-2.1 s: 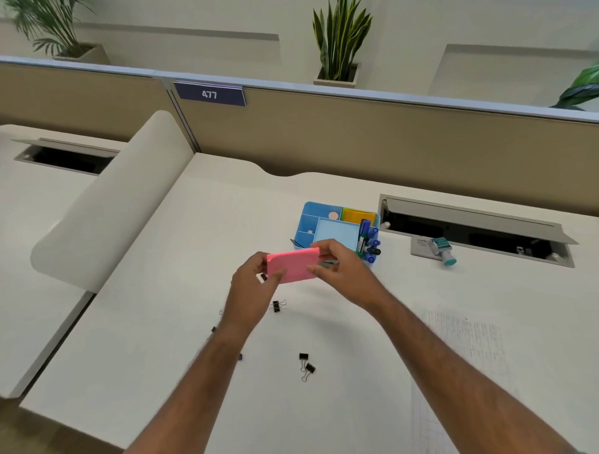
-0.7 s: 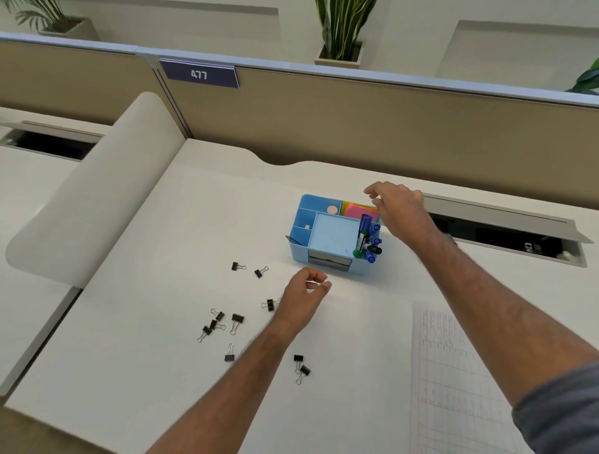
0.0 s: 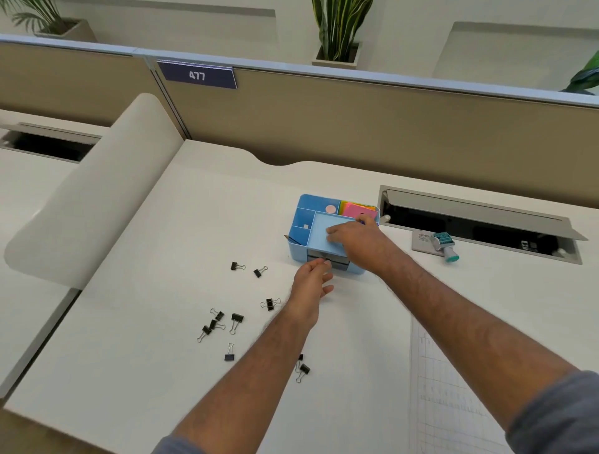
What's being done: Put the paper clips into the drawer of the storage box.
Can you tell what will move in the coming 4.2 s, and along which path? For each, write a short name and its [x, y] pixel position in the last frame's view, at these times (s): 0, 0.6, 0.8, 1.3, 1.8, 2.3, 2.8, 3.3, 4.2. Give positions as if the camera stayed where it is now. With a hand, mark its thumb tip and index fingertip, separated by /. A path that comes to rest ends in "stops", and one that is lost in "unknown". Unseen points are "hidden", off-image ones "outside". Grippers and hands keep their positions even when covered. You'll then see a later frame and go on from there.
clear plastic drawer: [327, 259] [323, 261] [322, 262] [321, 271] stops
black binder clip: [304, 370] [304, 370] [304, 370] [304, 370] [304, 370] [304, 370] [303, 371] [319, 371] [339, 275]
left hand: [326, 263]/[325, 260] [325, 265]/[331, 265] [324, 268]/[329, 268] [320, 282]/[327, 283] [315, 289]/[319, 290] [283, 333]/[289, 328] [278, 355]/[287, 348] [280, 355]/[289, 349] [309, 365]/[316, 349]
right hand: [352, 250]/[329, 232] [345, 260]/[324, 237] [344, 259]/[325, 235] [344, 256]/[327, 234] [334, 253]/[317, 234] [311, 335]/[305, 328] [315, 374]/[300, 363] [323, 378]/[318, 369] [337, 284]/[341, 272]

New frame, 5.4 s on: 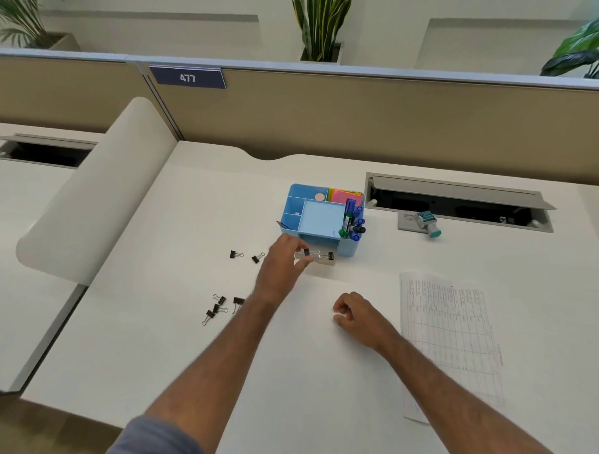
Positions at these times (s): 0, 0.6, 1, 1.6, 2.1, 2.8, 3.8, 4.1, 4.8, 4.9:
black binder clip: [268, 286] [268, 286] [268, 286] [268, 286] [267, 286] [275, 286] [322, 252] stops
black binder clip: [239, 301] [239, 301] [238, 301] [238, 301] [237, 301] [241, 300] [279, 279] [300, 255] [313, 252] [313, 252]
left hand: [312, 258]/[306, 249] [289, 277]/[281, 263] [255, 307]/[248, 295] [242, 308]/[234, 297] [243, 306]/[235, 296] [243, 304]/[237, 298] [280, 287]/[277, 275] [299, 261]/[297, 247] [302, 264]/[297, 245] [291, 274]/[288, 257]
right hand: [337, 317]/[337, 312] [338, 317]/[336, 313] [324, 317]/[322, 313] [279, 290]/[285, 287] [279, 279]/[284, 285] [284, 279]/[289, 287] [325, 268]/[330, 272] [326, 276]/[333, 281] [325, 284]/[333, 291] [322, 287]/[329, 293]

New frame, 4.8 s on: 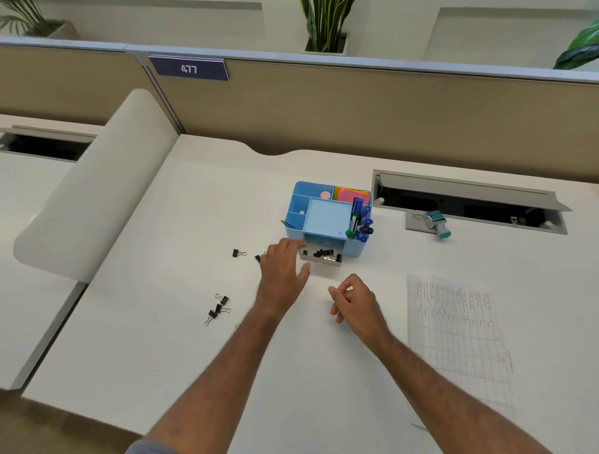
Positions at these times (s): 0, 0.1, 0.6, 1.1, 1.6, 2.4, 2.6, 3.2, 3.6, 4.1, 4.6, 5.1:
black binder clip: hidden hidden [237, 337] [235, 338] [256, 329] [307, 276] [322, 252] hidden hidden hidden hidden hidden
black binder clip: [212, 314] [212, 314] [212, 314] [212, 314] [212, 314] [212, 314] [213, 314] [213, 314] [212, 317] [273, 298] [301, 294] [325, 250]
left hand: [307, 266]/[302, 246] [296, 275]/[293, 257] [252, 328]/[241, 316] [243, 342]/[232, 337] [257, 339]/[253, 331] [263, 319]/[256, 307] [242, 319]/[233, 308] [218, 321]/[209, 314] [218, 322]/[209, 320] [275, 303]/[271, 296] [304, 301]/[299, 287] [241, 302]/[231, 290]
right hand: [331, 286]/[339, 293] [328, 289]/[335, 295] [313, 317]/[314, 314] [311, 323]/[311, 321] [298, 323]/[297, 323] [316, 270]/[316, 277] [331, 248]/[331, 253] [334, 257]/[332, 256] [323, 273]/[323, 277] [297, 282]/[302, 293] [303, 290]/[304, 298] [331, 243]/[333, 247]

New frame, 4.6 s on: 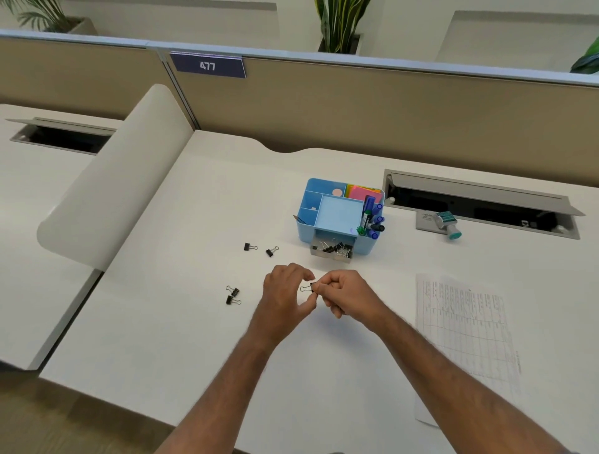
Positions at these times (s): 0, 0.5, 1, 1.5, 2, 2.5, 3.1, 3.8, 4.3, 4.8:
black binder clip: [312, 287] [336, 246] hidden hidden hidden hidden hidden hidden hidden hidden
black binder clip: [229, 300] [230, 299] [232, 299] [262, 304] [307, 281] [325, 256] hidden hidden hidden hidden
black binder clip: [235, 292] [235, 292] [235, 292] [235, 292] [235, 292] [235, 292] [236, 292] [277, 286] [310, 280] [328, 244]
left hand: [314, 295]/[310, 280] [251, 294]/[242, 282] [233, 307]/[228, 301] [266, 312]/[257, 306] [310, 288]/[302, 280] [272, 297]/[270, 284] [232, 300]/[236, 284] [278, 290]/[276, 285] [316, 286]/[313, 270] [287, 295]/[285, 280]
right hand: [313, 283]/[315, 291] [342, 239]/[344, 243] [346, 253]/[345, 255] [333, 269]/[334, 276] [314, 277]/[318, 287] [335, 255]/[333, 262] [336, 257]/[332, 258] [317, 278]/[316, 286] [314, 274]/[314, 284] [335, 242]/[333, 244]

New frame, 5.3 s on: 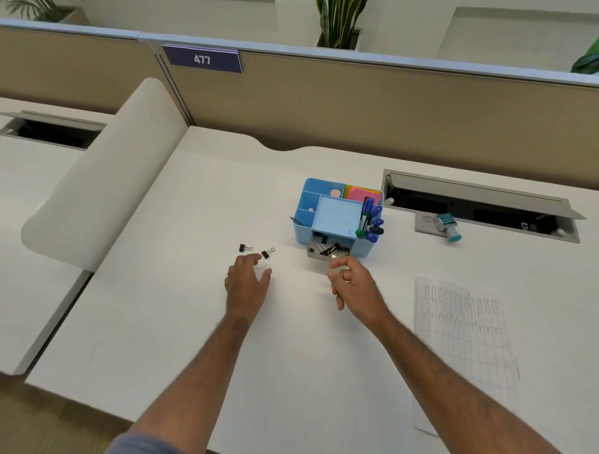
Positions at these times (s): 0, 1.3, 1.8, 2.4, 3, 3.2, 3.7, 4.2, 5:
black binder clip: [266, 254] [295, 278] [317, 270] [326, 251] hidden hidden hidden hidden hidden
black binder clip: [243, 247] [243, 247] [243, 247] [243, 247] [245, 257] [250, 262] [309, 253] [325, 245] hidden
left hand: [267, 271]/[258, 259] [293, 285]/[293, 278] [299, 289]/[290, 273] [243, 263]/[239, 244] [241, 262]/[246, 255] [249, 267]/[250, 258] [309, 261]/[303, 246] [322, 249]/[320, 237] [304, 255]/[314, 258]
right hand: [332, 271]/[331, 269] [316, 274]/[313, 281] [329, 264]/[328, 271] [334, 248]/[332, 248] [334, 264]/[331, 269] [332, 268]/[330, 275] [332, 271]/[327, 277] [333, 281]/[330, 287] [352, 266]/[342, 268]

